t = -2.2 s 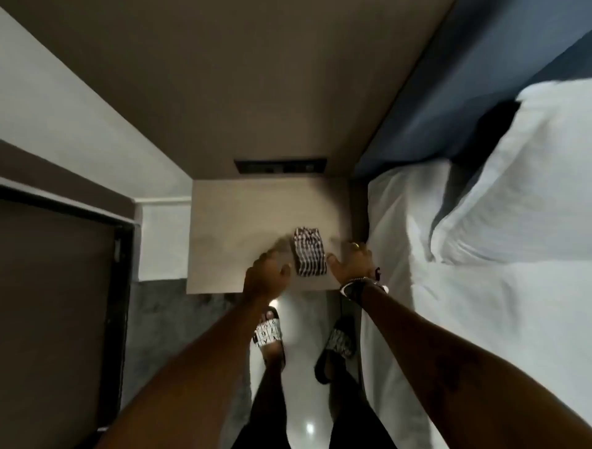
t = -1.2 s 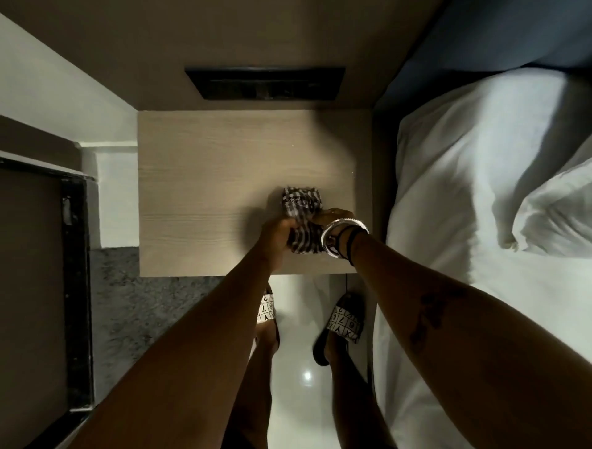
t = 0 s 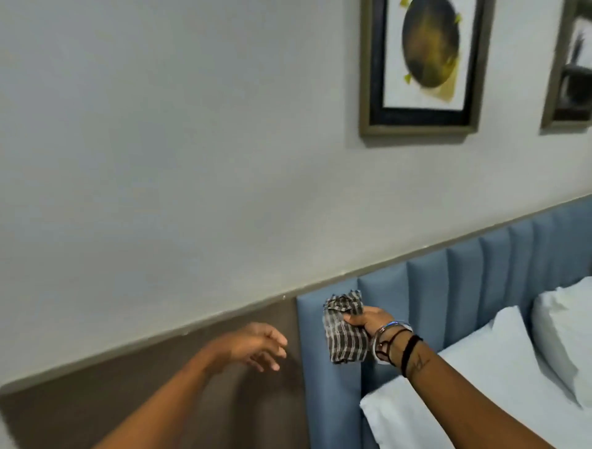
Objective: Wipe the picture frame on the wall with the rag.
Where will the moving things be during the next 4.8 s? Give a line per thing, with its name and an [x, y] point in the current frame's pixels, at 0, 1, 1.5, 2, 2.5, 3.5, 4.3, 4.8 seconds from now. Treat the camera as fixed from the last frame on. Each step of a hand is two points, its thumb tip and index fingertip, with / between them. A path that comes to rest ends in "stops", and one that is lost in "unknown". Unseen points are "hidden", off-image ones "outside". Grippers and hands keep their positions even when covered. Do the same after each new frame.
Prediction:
black and white checkered rag: [345, 327] outside [381, 5] [375, 84] [382, 3] [426, 115] [379, 104] [383, 58]
left hand: [280, 356]/[284, 349] [355, 28]/outside [344, 29]/outside [355, 25]/outside [367, 23]/outside [377, 64]/outside [377, 64]/outside [369, 56]/outside
right hand: [342, 322]/[342, 319] [407, 0]/outside [382, 28]/[377, 24] [377, 112]/[376, 111] [384, 24]/[378, 17] [425, 141]/[422, 135] [380, 114]/[374, 110] [387, 78]/[388, 63]

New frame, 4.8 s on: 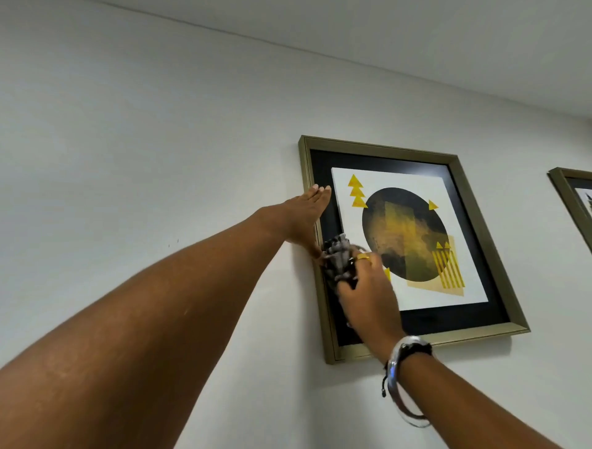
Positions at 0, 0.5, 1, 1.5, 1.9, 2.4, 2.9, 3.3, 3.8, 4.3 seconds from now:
black and white checkered rag: [339, 259] [340, 293] [328, 232] [327, 218] [338, 292] [326, 226] [331, 273] [352, 322] [372, 330] [415, 320]
left hand: [322, 257]/[327, 185] [324, 260]/[327, 185] [322, 259]/[323, 175] [323, 262]/[317, 176] [325, 260]/[320, 178] [316, 249]/[319, 178] [311, 245]/[320, 180] [333, 245]/[321, 189] stops
right hand: [348, 282]/[347, 264] [343, 319]/[340, 310] [341, 255]/[337, 249] [336, 234]/[332, 226] [334, 319]/[336, 315] [308, 246]/[330, 216] [308, 299]/[336, 259] [343, 351]/[356, 307] [372, 350]/[377, 325] [406, 335]/[421, 329]

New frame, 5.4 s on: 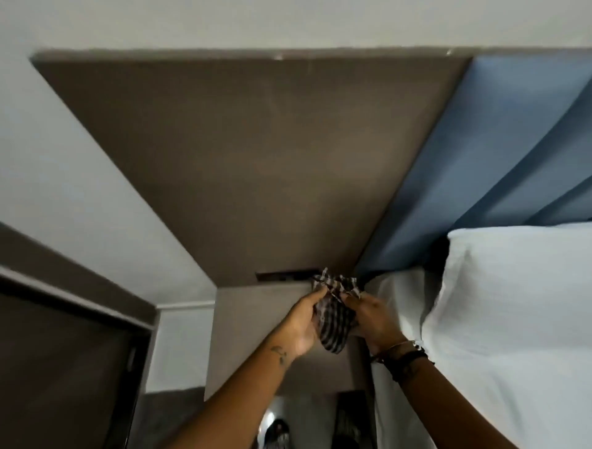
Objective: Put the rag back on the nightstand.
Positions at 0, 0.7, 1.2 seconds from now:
black and white checkered rag: [334, 311] [327, 351] [328, 348]
left hand: [328, 290]/[342, 299] [322, 350]/[323, 348] [321, 343]/[312, 340]
right hand: [341, 297]/[334, 296] [336, 351]/[334, 345] [333, 341]/[339, 333]

